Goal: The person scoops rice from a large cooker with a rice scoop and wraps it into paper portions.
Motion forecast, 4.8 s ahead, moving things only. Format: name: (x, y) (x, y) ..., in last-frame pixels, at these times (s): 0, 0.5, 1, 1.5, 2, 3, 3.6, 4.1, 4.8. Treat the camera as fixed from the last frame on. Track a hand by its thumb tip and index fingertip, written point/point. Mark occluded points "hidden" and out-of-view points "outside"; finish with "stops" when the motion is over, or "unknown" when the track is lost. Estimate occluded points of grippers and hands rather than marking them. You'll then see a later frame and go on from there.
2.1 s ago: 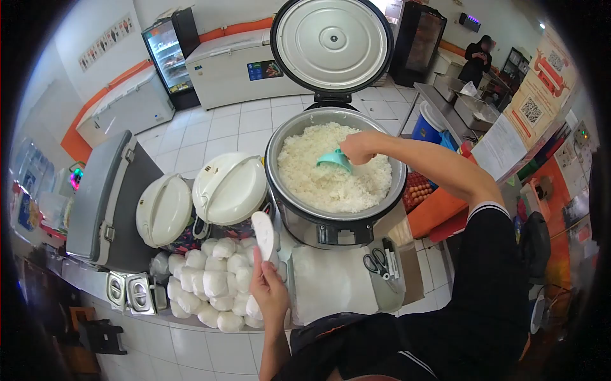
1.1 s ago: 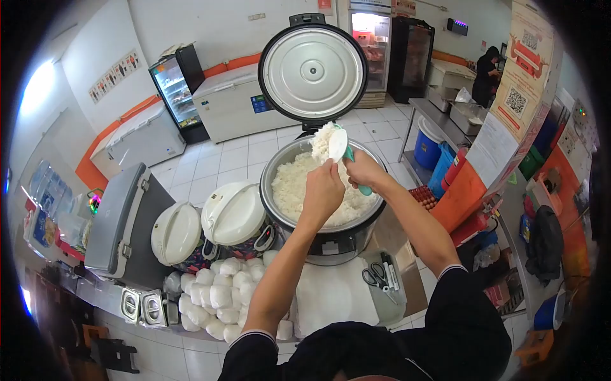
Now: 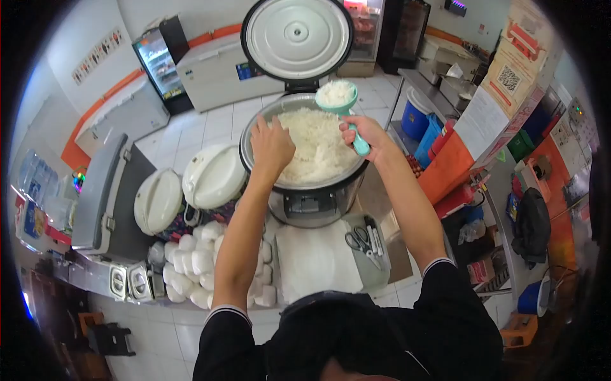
teal rice scoop: (342, 107) (350, 256) (320, 264) (293, 151) stops
white rice paddle: (299, 125) (285, 141) stops
round rice portion: (336, 93) (334, 243) (325, 252) (316, 261) (316, 261) (316, 261) (316, 261) (316, 261) hidden
left hand: (283, 129)/(274, 121) (313, 292)/(288, 266) (312, 295)/(286, 267) (304, 305)/(305, 299) (304, 300)/(305, 291) (305, 287)/(304, 284) (301, 302)/(302, 299) (289, 272)/(290, 278) (297, 251)/(291, 243)
right hand: (343, 118)/(343, 119) (356, 251)/(345, 241) (328, 273)/(320, 257) (325, 185)/(338, 158) (338, 295)/(334, 283) (339, 287)/(338, 281) (349, 294)/(346, 289) (346, 265)/(346, 271) (336, 241)/(341, 234)

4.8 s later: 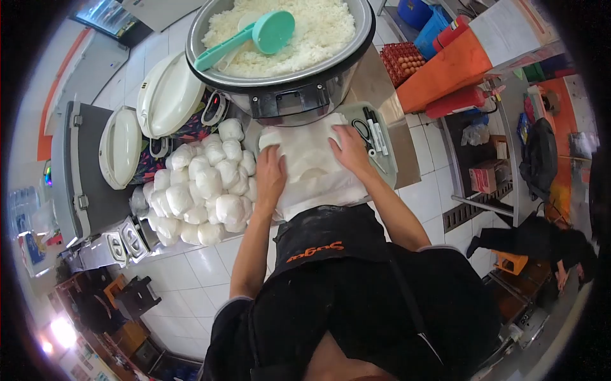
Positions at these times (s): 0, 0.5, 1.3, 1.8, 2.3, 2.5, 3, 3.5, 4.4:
white wrapping paper: (309, 154) (305, 154) (312, 188) (312, 186) (312, 188) (310, 187) (312, 190) (316, 188) (311, 179)
left hand: (285, 158)/(276, 149) (296, 173)/(293, 163) (313, 218)/(317, 207) (288, 212)/(291, 202) (298, 221)/(304, 210) (316, 214)/(322, 202) (312, 204)/(317, 195) (317, 210)/(318, 199) (297, 184)/(292, 174)
right hand: (331, 140)/(336, 131) (325, 162)/(320, 144) (319, 197)/(311, 185) (343, 196)/(335, 186) (333, 196)/(324, 184) (325, 198)/(315, 185) (330, 204)/(321, 194) (338, 203)/(330, 195) (329, 178)/(328, 167)

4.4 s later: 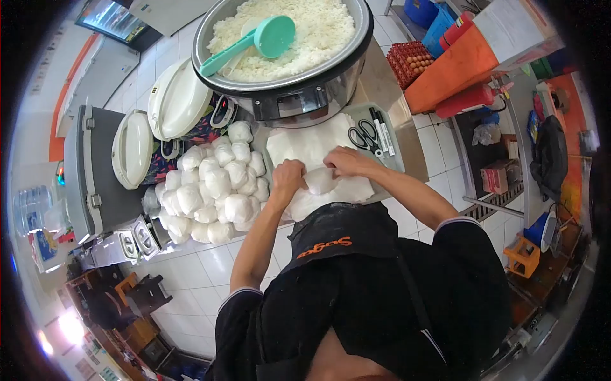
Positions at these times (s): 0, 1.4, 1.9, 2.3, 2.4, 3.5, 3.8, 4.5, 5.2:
white wrapping paper: (319, 179) (310, 188) (283, 218) (266, 240) (229, 231) (192, 230) stops
left hand: (305, 184)/(300, 175) (299, 183)/(303, 182) (304, 223)/(294, 210) (284, 244)/(270, 228) (236, 227)/(222, 227) (210, 233)/(189, 242) (209, 235)/(186, 241) (208, 236)/(187, 239) (217, 255)/(201, 263)
right hand: (336, 178)/(334, 168) (317, 197)/(304, 182) (301, 222)/(295, 213) (271, 235)/(257, 217) (251, 230)/(247, 217) (254, 226)/(256, 220) (256, 224)/(260, 218) (260, 220)/(263, 214) (247, 69)/(250, 76)

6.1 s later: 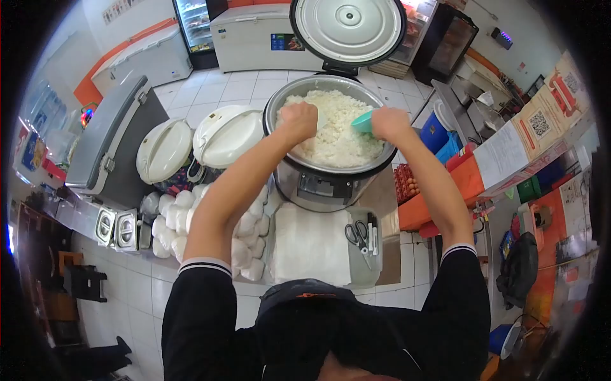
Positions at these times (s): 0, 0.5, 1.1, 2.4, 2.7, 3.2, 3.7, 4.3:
teal rice scoop: (364, 122) (342, 85) (316, 119) (345, 107) (345, 105) (351, 104) stops
white rice paddle: (316, 120) (290, 96) (233, 224) (334, 104) (330, 104) (339, 112) (344, 97) (327, 109)
round rice portion: hidden hidden hidden (322, 103) (339, 97) (339, 91) (333, 96) (347, 100)
left hand: (308, 124)/(305, 118) (273, 113)/(269, 107) (237, 247)/(231, 235) (332, 118)/(330, 124) (327, 119)/(324, 129) (335, 131)/(332, 138) (337, 111)/(332, 117) (323, 120)/(315, 128)
right hand: (384, 127)/(382, 124) (356, 89)/(357, 84) (336, 115)/(334, 111) (345, 123)/(344, 125) (345, 120)/(346, 123) (347, 119)/(346, 120) (347, 125)/(345, 128) (351, 124)/(352, 125)

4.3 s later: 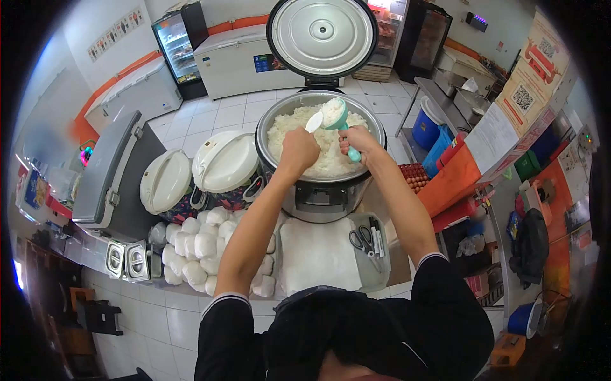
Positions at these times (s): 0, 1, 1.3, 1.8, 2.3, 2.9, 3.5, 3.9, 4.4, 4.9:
teal rice scoop: (337, 119) (355, 251) (340, 250) (356, 197) (312, 152) hidden hidden hidden hidden hidden
white rice paddle: (314, 123) (289, 162) stops
round rice portion: (332, 111) (350, 241) (337, 249) (319, 261) stops
left hand: (312, 134)/(306, 142) (305, 276)/(296, 259) (310, 290)/(290, 260) (308, 298)/(304, 281) (302, 288)/(301, 285) (303, 277)/(302, 274) (304, 279)/(301, 277) (304, 268)/(302, 264) (301, 295)/(302, 292) (301, 287)/(300, 282)
right hand: (339, 134)/(340, 135) (363, 256)/(347, 257) (347, 260)/(355, 239) (353, 226)/(371, 202) (324, 269)/(324, 259) (340, 281)/(341, 277) (335, 279)/(336, 279) (338, 274)/(341, 270) (354, 291)/(349, 288) (355, 288)/(348, 284)

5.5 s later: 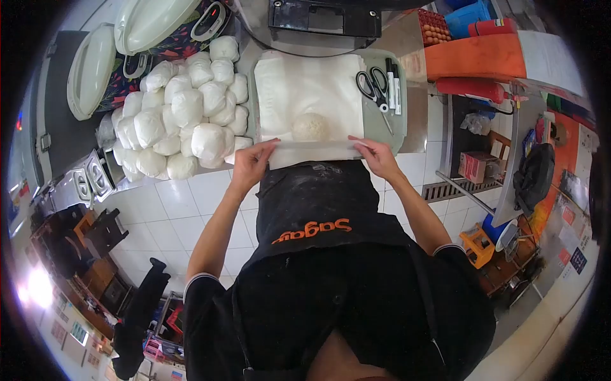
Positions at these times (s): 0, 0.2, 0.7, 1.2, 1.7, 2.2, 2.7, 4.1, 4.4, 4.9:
white wrapping paper: (310, 110) (310, 106) (311, 109) (309, 92) (305, 125) (308, 134) (311, 131) (311, 133) (313, 150) (305, 131)
left hand: (274, 149)/(276, 148) (270, 130)/(271, 137) (267, 117)/(263, 118) (285, 97)/(284, 83) (309, 155)/(321, 145) (305, 159)/(310, 150) (291, 153)/(293, 143) (293, 130)/(297, 119) (299, 144)/(298, 139) (326, 139)/(308, 125)
right hand: (358, 148)/(352, 142) (355, 130)/(350, 132) (353, 109)/(360, 113) (333, 98)/(331, 82) (322, 120)/(321, 115) (319, 147)/(311, 130) (342, 147)/(336, 136) (326, 128)/(314, 118) (326, 158)/(311, 139) (326, 148)/(321, 132)

